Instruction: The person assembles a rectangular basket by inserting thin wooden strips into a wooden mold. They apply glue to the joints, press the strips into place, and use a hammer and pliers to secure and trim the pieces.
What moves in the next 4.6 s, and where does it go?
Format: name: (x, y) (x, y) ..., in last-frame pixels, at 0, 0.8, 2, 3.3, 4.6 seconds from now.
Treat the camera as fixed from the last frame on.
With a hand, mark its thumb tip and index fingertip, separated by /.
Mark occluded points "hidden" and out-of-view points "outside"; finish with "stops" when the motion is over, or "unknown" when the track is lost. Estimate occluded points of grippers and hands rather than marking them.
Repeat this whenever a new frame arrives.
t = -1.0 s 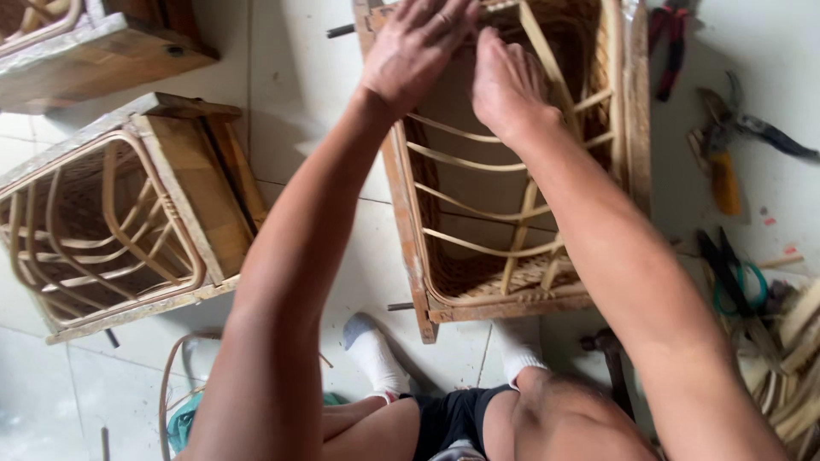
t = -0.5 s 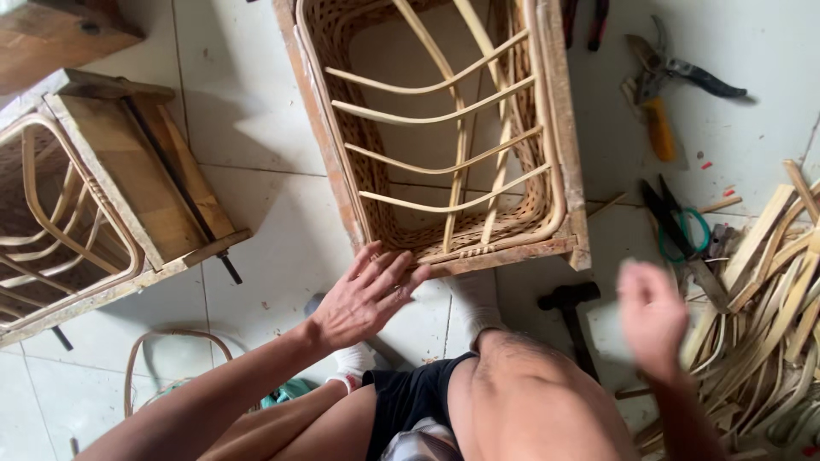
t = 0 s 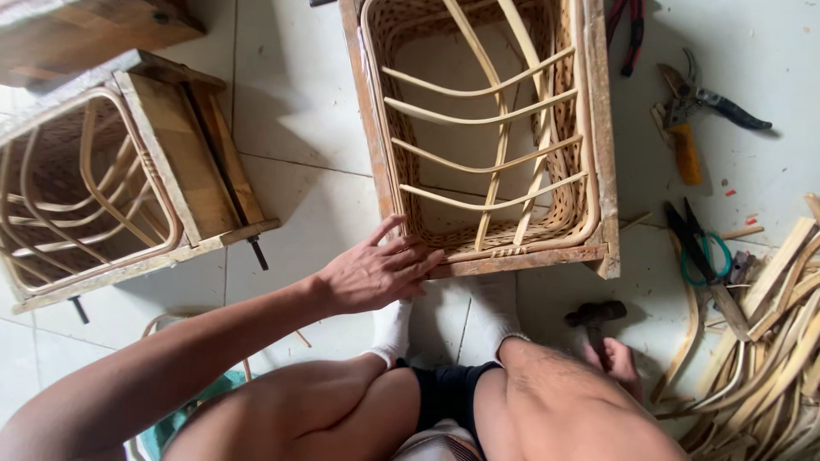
wooden mold with woven basket: (480, 122) (478, 135) (470, 126) (466, 125) (475, 158)
hammer with dark wooden handle: (594, 338) (570, 278) (629, 12) (678, 214) (358, 221)
left hand: (419, 294)/(442, 252) (437, 276)/(424, 264) (384, 124)/(368, 93) (332, 25)/(325, 32) (312, 212)/(316, 211)
right hand: (588, 349)/(608, 341) (587, 305)/(591, 277) (634, 50)/(624, 56) (627, 231)/(670, 238) (375, 175)/(352, 195)

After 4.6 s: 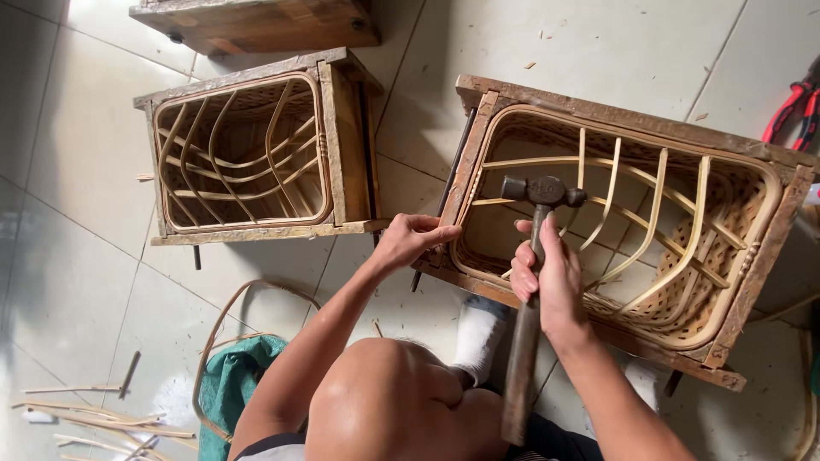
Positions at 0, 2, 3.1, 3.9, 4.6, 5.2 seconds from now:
wooden mold with woven basket: (621, 228) (604, 231) (536, 212) (533, 233) (620, 252) (576, 226)
hammer with dark wooden handle: (536, 256) outside (690, 428) (690, 428) hidden hidden
red and black handled pliers: (798, 106) (798, 106) (798, 106) (798, 106) (658, 174) (550, 227)
left hand: (456, 233)/(446, 232) (501, 298)/(497, 263) (470, 299)/(466, 272) (473, 306)/(469, 271) (513, 341)/(498, 278) (468, 224)/(462, 189)
right hand: (550, 221)/(514, 231) (818, 359)/outside (818, 450)/outside (790, 259)/outside (695, 192)/(756, 170) (581, 263)/(571, 252)

